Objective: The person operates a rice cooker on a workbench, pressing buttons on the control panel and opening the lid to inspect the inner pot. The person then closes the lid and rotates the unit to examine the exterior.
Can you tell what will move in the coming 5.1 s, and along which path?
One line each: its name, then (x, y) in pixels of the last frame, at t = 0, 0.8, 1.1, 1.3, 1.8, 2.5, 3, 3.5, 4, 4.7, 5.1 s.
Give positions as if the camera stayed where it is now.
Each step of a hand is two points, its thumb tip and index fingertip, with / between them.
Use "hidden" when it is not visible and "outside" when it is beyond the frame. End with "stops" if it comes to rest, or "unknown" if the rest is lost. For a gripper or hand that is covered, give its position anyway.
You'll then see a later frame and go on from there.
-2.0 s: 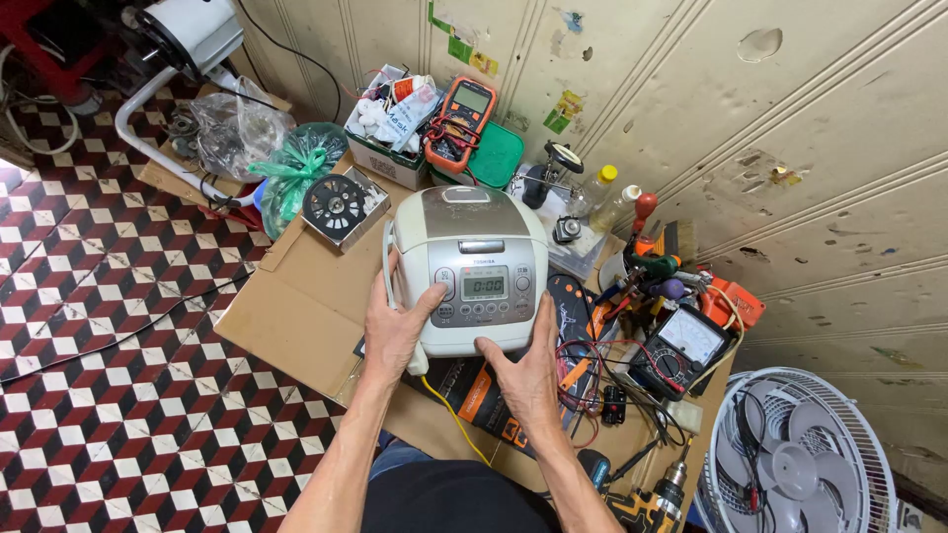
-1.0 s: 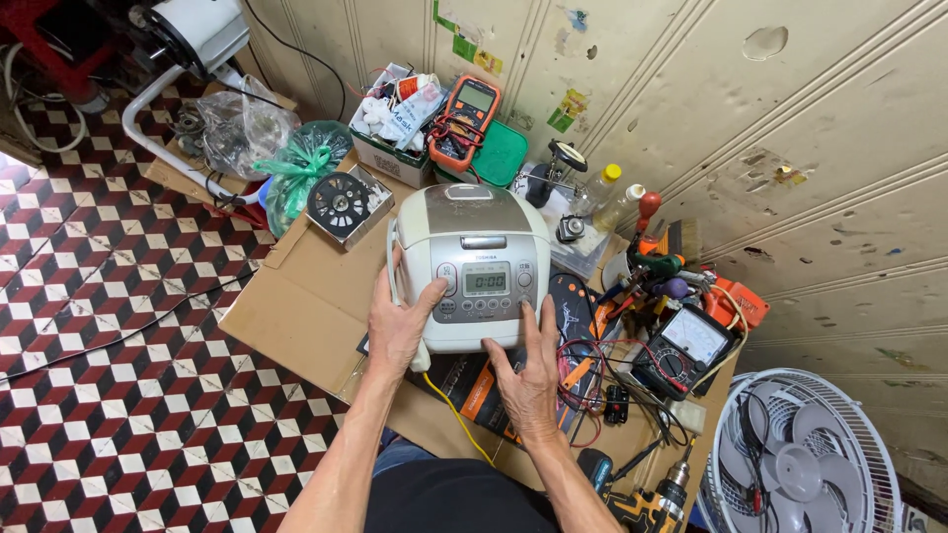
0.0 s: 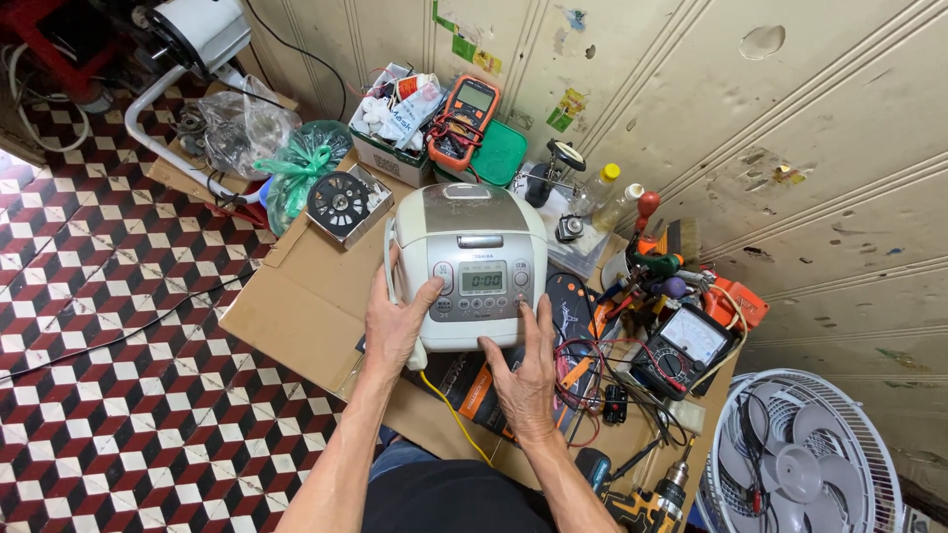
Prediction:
right hand: (484, 342)/(525, 301) (482, 341)/(529, 302) (483, 341)/(525, 299) (482, 342)/(524, 297) (484, 342)/(526, 313) (482, 343)/(529, 299) (484, 344)/(524, 298) (483, 343)/(523, 298) (482, 343)/(525, 299) (482, 342)/(524, 318) (482, 343)/(523, 321)

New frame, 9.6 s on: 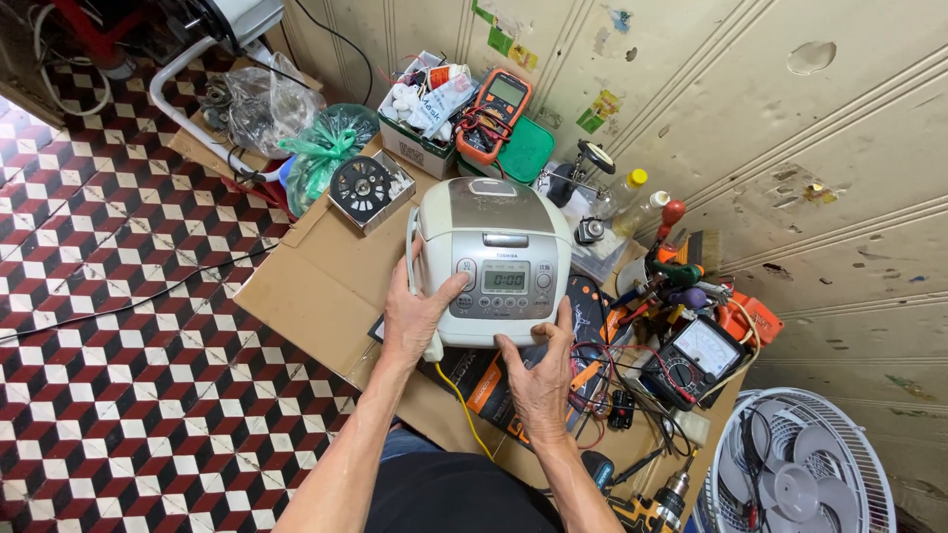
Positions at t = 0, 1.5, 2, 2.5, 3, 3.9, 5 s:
left hand: (464, 279)/(420, 240) (466, 301)/(418, 239) stops

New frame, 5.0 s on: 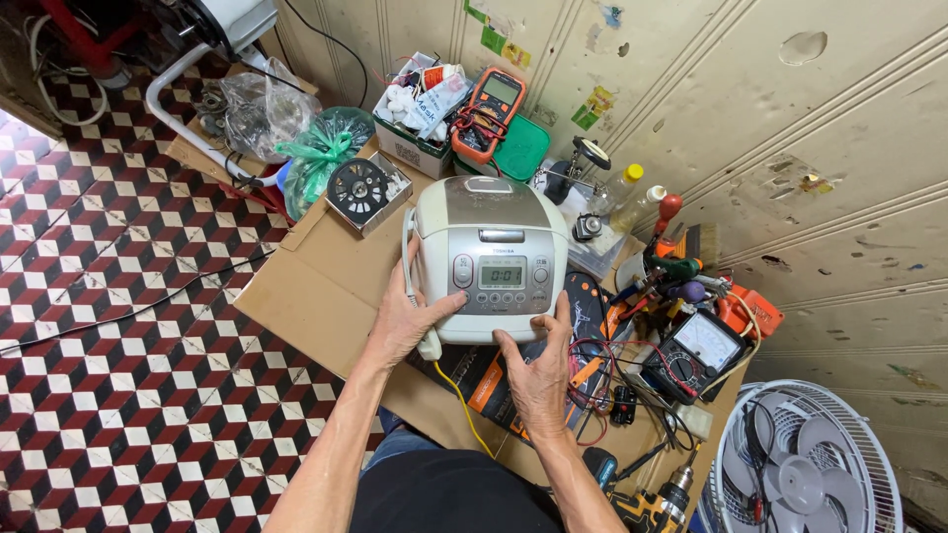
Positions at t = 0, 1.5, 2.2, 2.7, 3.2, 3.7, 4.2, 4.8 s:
left hand: (461, 300)/(417, 240) (465, 274)/(420, 237) stops
right hand: (498, 334)/(539, 318) (499, 336)/(540, 319) (500, 336)/(545, 309) (501, 335)/(552, 297) (499, 334)/(541, 294) (499, 334)/(547, 296) (497, 332)/(538, 312) (498, 331)/(538, 316)

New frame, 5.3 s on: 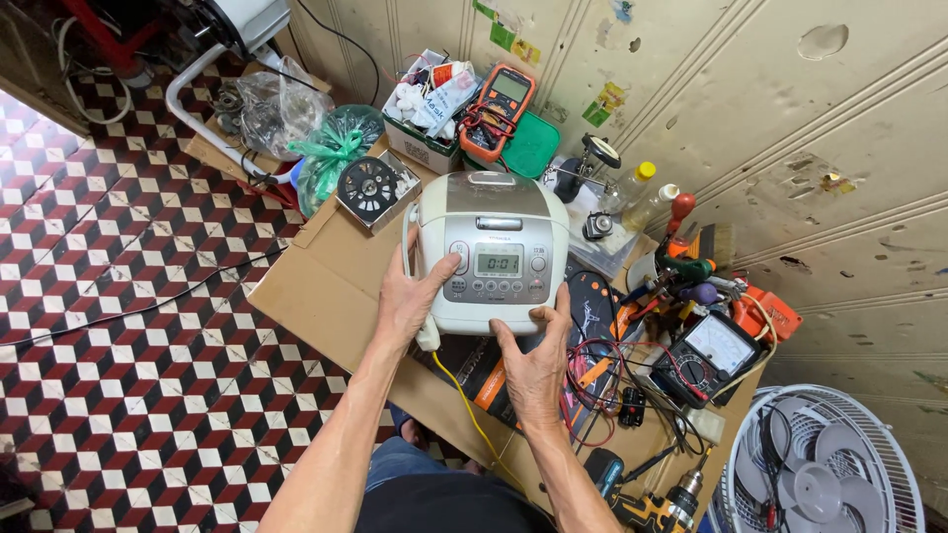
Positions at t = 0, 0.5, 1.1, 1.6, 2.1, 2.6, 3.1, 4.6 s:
white power cord with plug: (406, 262) (401, 251) (397, 243) (399, 243) (364, 260) (394, 255) stops
left hand: (456, 261)/(416, 229) (448, 244)/(408, 220) (446, 237)/(407, 211) (445, 244)/(410, 212) (383, 253)/(387, 242) (446, 276)/(412, 237) stops
right hand: (495, 324)/(537, 312) (486, 312)/(530, 296) stops

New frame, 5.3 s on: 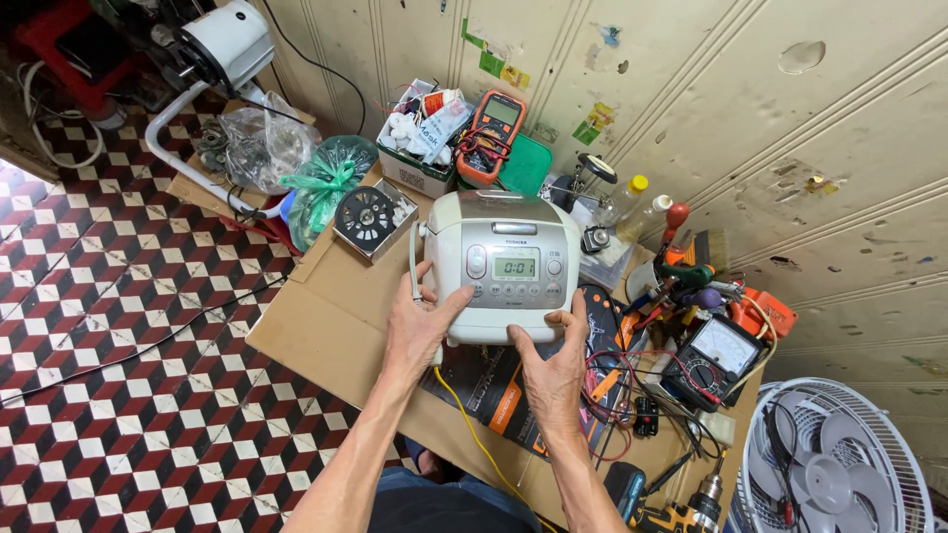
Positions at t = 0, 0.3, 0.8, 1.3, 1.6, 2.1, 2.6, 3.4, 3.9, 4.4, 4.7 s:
left hand: (470, 296)/(429, 263) (472, 295)/(426, 266) (474, 295)/(428, 267) (470, 297)/(425, 266) (468, 282)/(426, 264) (473, 273)/(425, 263) (472, 280)/(426, 267) stops

